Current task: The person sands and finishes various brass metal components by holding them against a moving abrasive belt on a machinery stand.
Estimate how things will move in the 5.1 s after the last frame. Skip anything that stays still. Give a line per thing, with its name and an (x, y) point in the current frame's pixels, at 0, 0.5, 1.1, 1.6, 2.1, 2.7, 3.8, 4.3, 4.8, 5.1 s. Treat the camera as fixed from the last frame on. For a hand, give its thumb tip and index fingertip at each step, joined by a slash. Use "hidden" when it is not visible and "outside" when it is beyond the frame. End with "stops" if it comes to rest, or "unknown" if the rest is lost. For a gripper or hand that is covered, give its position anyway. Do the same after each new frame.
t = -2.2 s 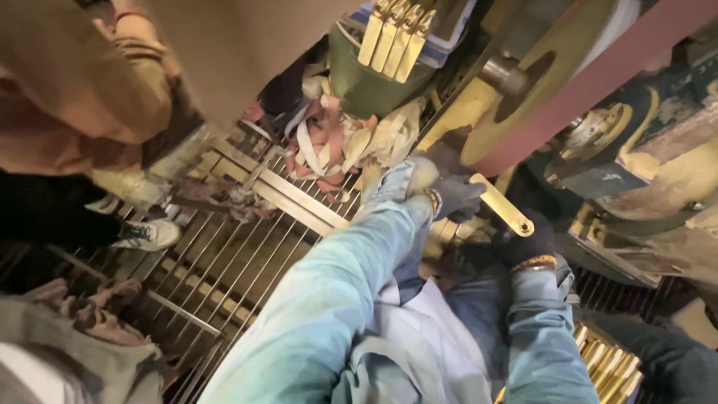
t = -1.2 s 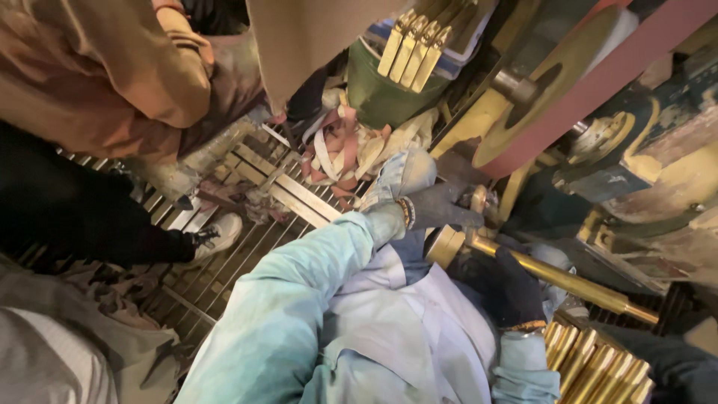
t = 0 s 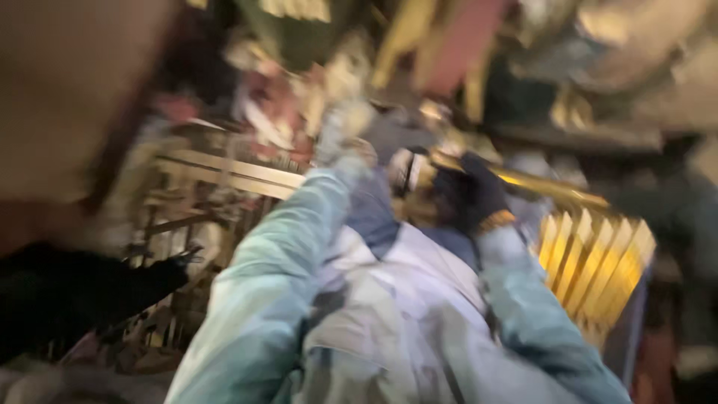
L-shaped brass faucet spout: (499, 175) (499, 190) (495, 182) (500, 158) (511, 143) (526, 123) (511, 99) (537, 100) (514, 170) (510, 109)
left hand: (434, 137)/(433, 135) (451, 135)/(448, 130) (448, 124)/(448, 128) (444, 120)/(444, 130) (446, 118)/(448, 127) (452, 114)/(449, 129) (453, 120)/(454, 119) (440, 111)/(443, 119) (426, 135)/(443, 117) (434, 107)/(439, 107)
right hand: (465, 160)/(449, 159) (469, 172)/(451, 169) (463, 169)/(451, 171) (469, 182)/(467, 158) (480, 160)/(479, 140) (492, 125)/(483, 149) (509, 68)/(510, 75) (516, 107)/(514, 98) (498, 156)/(489, 153) (501, 96)/(486, 109)

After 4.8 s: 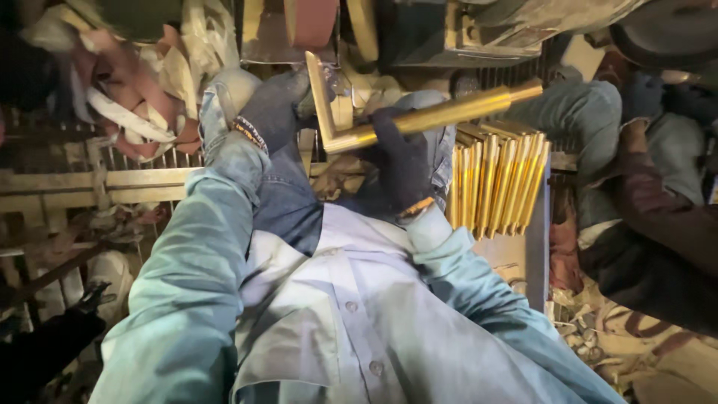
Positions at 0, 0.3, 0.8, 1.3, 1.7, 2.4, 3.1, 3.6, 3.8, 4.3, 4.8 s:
L-shaped brass faucet spout: (404, 123) (382, 56) outside (410, 135) (385, 48) (355, 49) (345, 55) (341, 42) (344, 34) (363, 52) (380, 133)
left hand: (306, 104)/(318, 79) (303, 70)/(311, 67) (337, 87)/(333, 73) (318, 119)/(327, 103) (275, 52)/(305, 61) (264, 55)/(287, 74) (258, 68)/(282, 78) (281, 82)/(269, 72) (270, 73)/(275, 72) (258, 70)/(259, 70) (289, 176)/(292, 158)
right hand: (381, 117)/(372, 113) (363, 47)/(355, 65) outside (391, 140)/(391, 120) (353, 77)/(354, 77) (331, 80)/(358, 54) (323, 77)/(349, 47) (315, 73)/(332, 44) (321, 74)/(342, 43) (341, 90)/(355, 67) (360, 147)/(354, 150)

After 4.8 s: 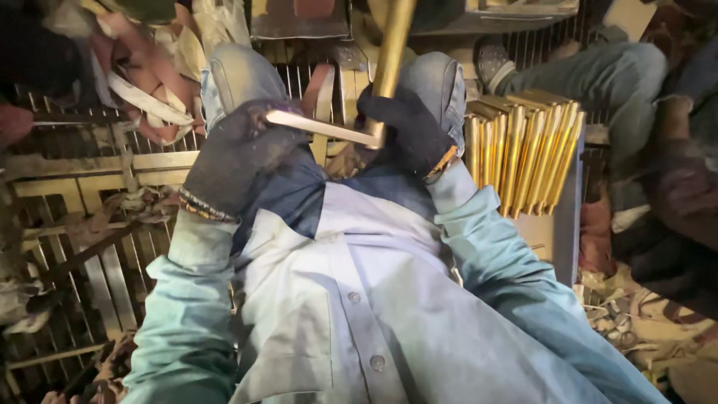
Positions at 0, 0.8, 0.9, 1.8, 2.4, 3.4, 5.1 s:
L-shaped brass faucet spout: (386, 81) (363, 37) (360, 35) (349, 38) (351, 41) (339, 96) (340, 51)
left hand: (286, 127)/(291, 109) (290, 44)/(296, 55) (284, 38)/(288, 50) (280, 38)/(282, 41) (279, 39)/(282, 41) (295, 125)/(290, 121) (274, 54)/(285, 59)
right hand: (365, 100)/(360, 105) (359, 28)/(351, 10) (360, 15)/(358, 11) (360, 24)/(362, 8) (375, 11)/outside (366, 99)/(349, 78) outside

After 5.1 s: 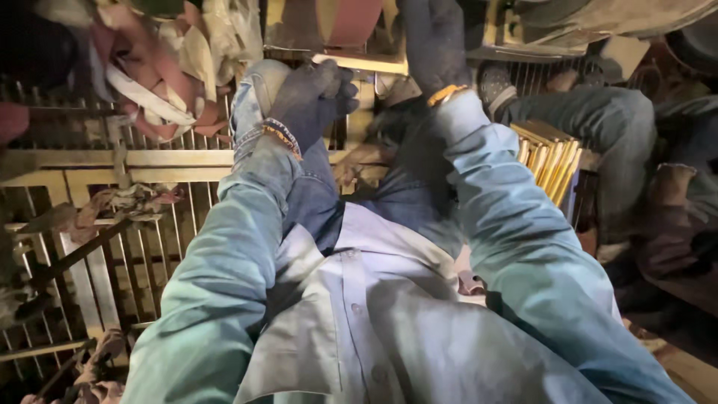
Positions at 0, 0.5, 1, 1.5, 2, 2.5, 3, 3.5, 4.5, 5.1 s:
L-shaped brass faucet spout: (393, 65) (394, 58) (415, 70) (486, 67) outside outside outside outside outside outside
left hand: (330, 62)/(337, 68) (332, 57)/(342, 68) (357, 91)/(357, 74) (364, 54)/(376, 54) outside outside outside outside unknown

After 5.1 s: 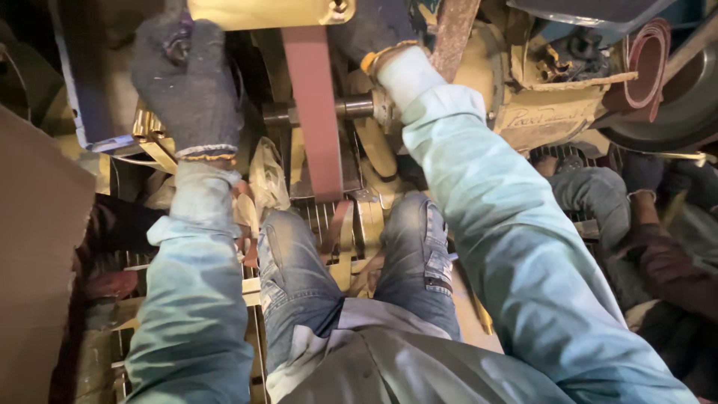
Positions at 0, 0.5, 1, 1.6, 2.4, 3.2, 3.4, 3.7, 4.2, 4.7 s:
L-shaped brass faucet spout: (328, 9) outside (370, 112) (349, 245) (350, 222) (346, 209) (343, 210) (341, 211) (343, 211) (389, 234)
left hand: (217, 15)/(200, 20) (222, 39)/(209, 35) (280, 105)/(259, 96) (260, 188)/(231, 172) (314, 247)/(295, 220) (293, 217)/(313, 217) (293, 215)/(311, 216) (296, 217)/(312, 215) (296, 220)/(319, 226) (352, 276)/(355, 242)
right hand: (338, 39)/(340, 0) (333, 29)/outside (347, 107)/(366, 59) (357, 287)/(336, 268) (365, 207)/(355, 205) (343, 222)/(350, 200) (344, 219)/(353, 197) (347, 216)/(353, 196) (351, 214)/(348, 195) (406, 223)/(389, 205)

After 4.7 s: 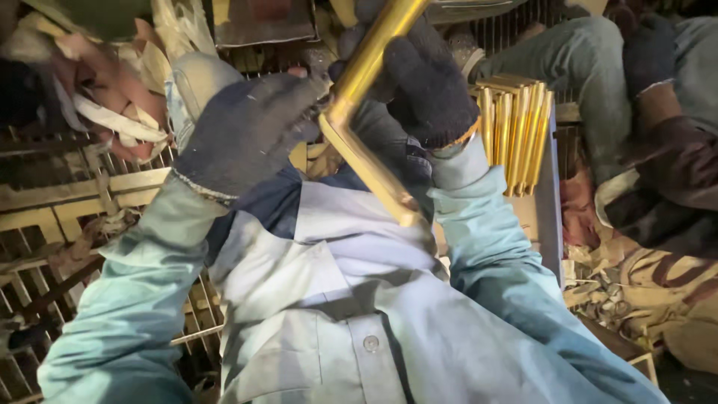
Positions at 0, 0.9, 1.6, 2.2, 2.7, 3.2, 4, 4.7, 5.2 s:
L-shaped brass faucet spout: (365, 65) (232, 53) (224, 47) (217, 27) (218, 54) (212, 49) (212, 74) (91, 55) outside
left hand: (309, 125)/(315, 72) (206, 29)/(221, 30) (201, 22)/(216, 35) (197, 15)/(220, 21) (238, 58)/(232, 32) (202, 27)/(215, 23) (223, 58)/(233, 57) (151, 75)/(135, 65) outside
right hand: (393, 48)/(368, 21) (304, 54)/(292, 50) (285, 76)/(276, 53) (305, 92)/(296, 50) (304, 88)/(295, 59) (279, 86)/(275, 46) (306, 60)/(287, 74) (281, 100)/(275, 81) (302, 81)/(296, 85)

